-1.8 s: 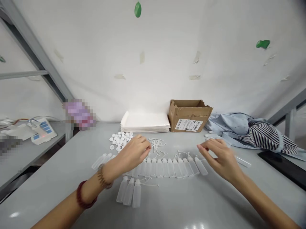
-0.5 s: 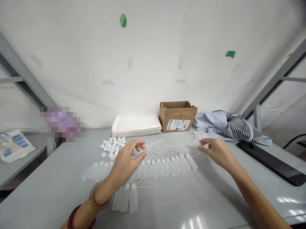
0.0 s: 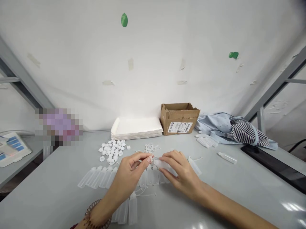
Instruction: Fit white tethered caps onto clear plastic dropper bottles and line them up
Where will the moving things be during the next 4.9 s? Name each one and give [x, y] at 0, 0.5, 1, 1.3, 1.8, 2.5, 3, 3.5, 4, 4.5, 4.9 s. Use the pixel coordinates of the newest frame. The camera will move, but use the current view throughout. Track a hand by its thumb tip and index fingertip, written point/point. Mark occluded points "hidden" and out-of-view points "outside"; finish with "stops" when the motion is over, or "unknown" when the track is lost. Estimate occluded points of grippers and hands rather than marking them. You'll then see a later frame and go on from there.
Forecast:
clear plastic dropper bottle: [162, 164] [164, 172] [166, 173] [165, 173] [165, 172] [165, 179] [152, 198] [141, 210] stops
white tethered cap: [152, 158] [165, 163] [165, 164] [168, 165] [170, 164] [167, 165] [160, 182] [150, 195] stops
left hand: [151, 158]/[154, 159] [159, 165]/[160, 169] [159, 169]/[163, 169] [163, 173]/[162, 169] [165, 181]/[165, 163] [162, 185]/[166, 168] [144, 209]/[154, 186] [134, 220]/[142, 201] [133, 221]/[140, 202] [136, 221]/[141, 203] [136, 220]/[139, 204]
right hand: [163, 166]/[158, 160] [165, 173]/[161, 168] [165, 177]/[162, 170] [163, 176]/[163, 168] [164, 173]/[162, 171] [165, 169]/[163, 172] [161, 180]/[163, 190] [158, 195]/[158, 202] stops

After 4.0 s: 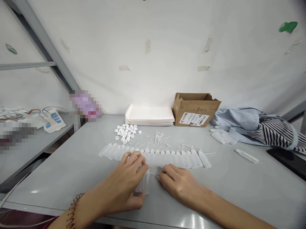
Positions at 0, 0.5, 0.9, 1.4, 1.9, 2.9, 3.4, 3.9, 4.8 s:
clear plastic dropper bottle: [247, 156] [247, 156] [247, 156] [247, 156] [247, 156] [247, 156] [247, 156] [244, 157] [215, 135]
white tethered cap: hidden hidden hidden hidden hidden hidden [158, 135] [153, 124] [153, 128]
left hand: [140, 189]/[147, 176] [142, 189]/[148, 177] [142, 189]/[146, 178] [142, 189]/[144, 182] [144, 192]/[147, 181] [152, 164]/[152, 157] [159, 131]/[157, 128] [156, 126]/[154, 132] [155, 130]/[152, 137]
right hand: [163, 176]/[164, 182] [162, 176]/[164, 183] [163, 175]/[165, 182] [164, 175]/[165, 182] [164, 176]/[166, 182] [181, 154]/[184, 161] [240, 147]/[243, 146] [238, 149]/[231, 150] [202, 136]/[201, 133]

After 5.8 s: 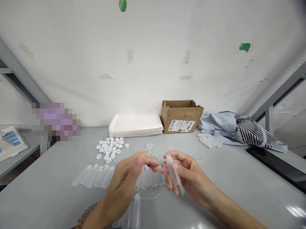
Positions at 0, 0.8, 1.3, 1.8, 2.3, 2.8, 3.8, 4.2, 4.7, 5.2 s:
clear plastic dropper bottle: [173, 170] [170, 175] [163, 182] [162, 180] [164, 180] [170, 174] [167, 179] [157, 189] [146, 210] [144, 212]
white tethered cap: [160, 165] [176, 166] [157, 171] [156, 166] [159, 159] [172, 159] [176, 164] [165, 176] [153, 196] [152, 197]
left hand: [146, 158]/[160, 169] [168, 185]/[167, 163] [159, 164]/[160, 180] [160, 166]/[159, 178] [162, 167]/[162, 173] [158, 173]/[171, 162] [164, 180]/[166, 169] [154, 196]/[159, 179] [147, 221]/[145, 201] [147, 228]/[141, 208]
right hand: [171, 165]/[164, 160] [169, 165]/[159, 172] [162, 174]/[154, 177] [162, 175]/[156, 169] [162, 174]/[157, 174] [167, 169]/[166, 169] [167, 164]/[169, 173] [160, 179]/[166, 181] [160, 193]/[159, 201] [160, 195]/[160, 205]

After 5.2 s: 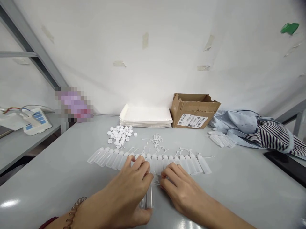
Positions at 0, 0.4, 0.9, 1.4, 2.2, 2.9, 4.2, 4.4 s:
clear plastic dropper bottle: hidden hidden hidden hidden [213, 139] [216, 141] [179, 166] [178, 168]
white tethered cap: hidden hidden hidden hidden [163, 146] [145, 138] [169, 160] [170, 163]
left hand: [151, 208]/[147, 191] [150, 211]/[148, 191] [149, 213]/[151, 188] [151, 139]/[152, 140] [163, 140]/[162, 144] [153, 129]/[153, 134] [172, 157]/[173, 162] [174, 159]/[173, 166]
right hand: [165, 183]/[164, 191] [163, 184]/[164, 190] [167, 179]/[163, 185] [208, 137]/[203, 136] [219, 143]/[215, 141] [209, 140]/[209, 141] [177, 167]/[175, 161] [175, 170]/[171, 165]

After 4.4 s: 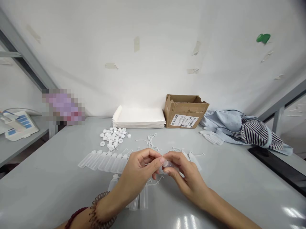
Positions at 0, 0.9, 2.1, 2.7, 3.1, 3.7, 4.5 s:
clear plastic dropper bottle: [169, 165] [175, 164] [179, 161] [175, 165] [177, 169] [175, 177] [176, 174]
white tethered cap: [161, 162] [160, 158] [166, 157] [173, 174] [177, 173] [180, 171] [183, 167]
left hand: [165, 158]/[165, 164] [158, 146]/[160, 160] [162, 152]/[161, 168] [175, 185]/[175, 199] [165, 163]/[169, 167] [167, 171]/[170, 174] [175, 185]/[175, 162]
right hand: [166, 168]/[162, 163] [176, 150]/[171, 159] [177, 149]/[175, 154] [171, 153]/[167, 159] [172, 154]/[169, 165] [167, 155]/[163, 168] [169, 154]/[167, 168]

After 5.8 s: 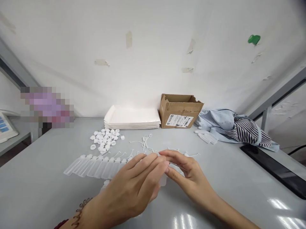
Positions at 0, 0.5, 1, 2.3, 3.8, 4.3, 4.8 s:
clear plastic dropper bottle: [163, 175] [165, 181] [156, 202] [144, 203] [147, 202] stops
white tethered cap: [170, 163] [171, 164] [161, 186] [150, 188] [159, 188] stops
clear plastic dropper bottle: hidden hidden hidden hidden [206, 135] [176, 149] [164, 163]
white tethered cap: hidden hidden hidden hidden [129, 132] [144, 151] [153, 168]
left hand: [154, 176]/[167, 166] [159, 184]/[168, 167] [147, 214]/[156, 195] [142, 216]/[145, 197] [130, 132]/[130, 132] [146, 148]/[145, 152] [156, 157]/[155, 162]
right hand: [163, 167]/[157, 153] [162, 169]/[155, 172] [162, 186]/[160, 197] [155, 187]/[152, 188] [206, 138]/[202, 136] [174, 149]/[173, 139] [163, 167]/[160, 154]

